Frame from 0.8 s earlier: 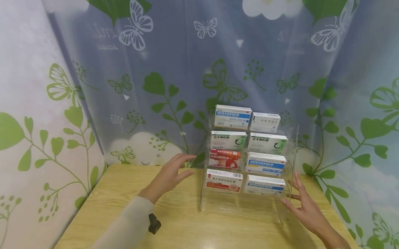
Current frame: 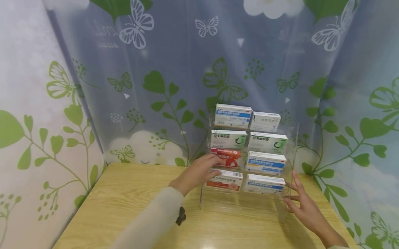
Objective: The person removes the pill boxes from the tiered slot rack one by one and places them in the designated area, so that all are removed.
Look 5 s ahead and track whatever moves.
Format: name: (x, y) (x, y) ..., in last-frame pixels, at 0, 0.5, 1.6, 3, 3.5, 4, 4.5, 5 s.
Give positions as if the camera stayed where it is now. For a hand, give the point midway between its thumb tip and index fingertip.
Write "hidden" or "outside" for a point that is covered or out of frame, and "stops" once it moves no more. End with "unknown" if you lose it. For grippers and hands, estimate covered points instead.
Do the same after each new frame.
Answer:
white and red pill box: (224, 181) (225, 180) (231, 166) (146, 187) (142, 195) (143, 193) (143, 189) (143, 182)
left hand: (222, 167) (223, 170) (225, 161) (149, 175) (146, 183) (141, 193) (141, 191) (140, 184)

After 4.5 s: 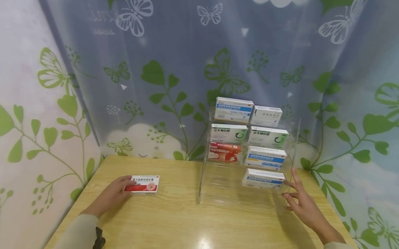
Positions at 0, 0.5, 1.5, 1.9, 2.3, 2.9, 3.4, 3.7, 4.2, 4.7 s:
white and blue pill box: (264, 179) (264, 179) (264, 179) (264, 179) (264, 179) (264, 179) (264, 179) (264, 179) (266, 178) (250, 164)
left hand: (139, 185) (138, 178) (143, 171) (164, 161) (187, 155) (220, 155) (242, 159) (250, 169) (252, 171) (234, 153)

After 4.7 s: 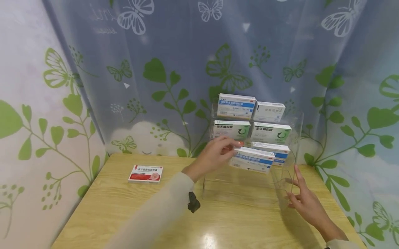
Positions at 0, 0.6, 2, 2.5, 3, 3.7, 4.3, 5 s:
white and blue pill box: (252, 160) (192, 146) (177, 172) stops
left hand: (237, 150) (179, 136) (169, 163) (170, 171) (167, 175) stops

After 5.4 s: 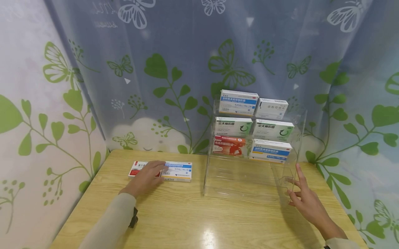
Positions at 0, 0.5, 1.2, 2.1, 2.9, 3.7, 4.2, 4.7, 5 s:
red pill box: (229, 146) (229, 146) (229, 146) (230, 146) (232, 147) (225, 133) (187, 137) (151, 160) (143, 178)
left hand: (169, 170) (183, 153) (210, 141) (231, 145) (231, 145) (220, 128) (182, 131) (149, 153) (141, 169)

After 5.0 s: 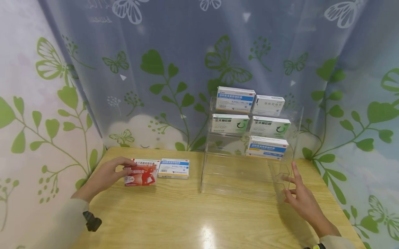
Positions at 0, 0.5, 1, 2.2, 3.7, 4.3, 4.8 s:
red pill box: (140, 176) (139, 185) stops
left hand: (138, 166) (139, 175) (140, 179) (139, 178) (186, 143) (219, 134) (237, 132)

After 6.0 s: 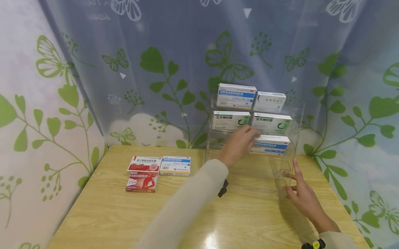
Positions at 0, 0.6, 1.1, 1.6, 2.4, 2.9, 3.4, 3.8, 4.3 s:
white and blue pill box with yellow patch: (269, 145) (256, 135) (217, 138) (179, 161) (172, 184) stops
left hand: (255, 138) (242, 126) (202, 129) (168, 151) (165, 169) (165, 175) (166, 183) (166, 183) (168, 173)

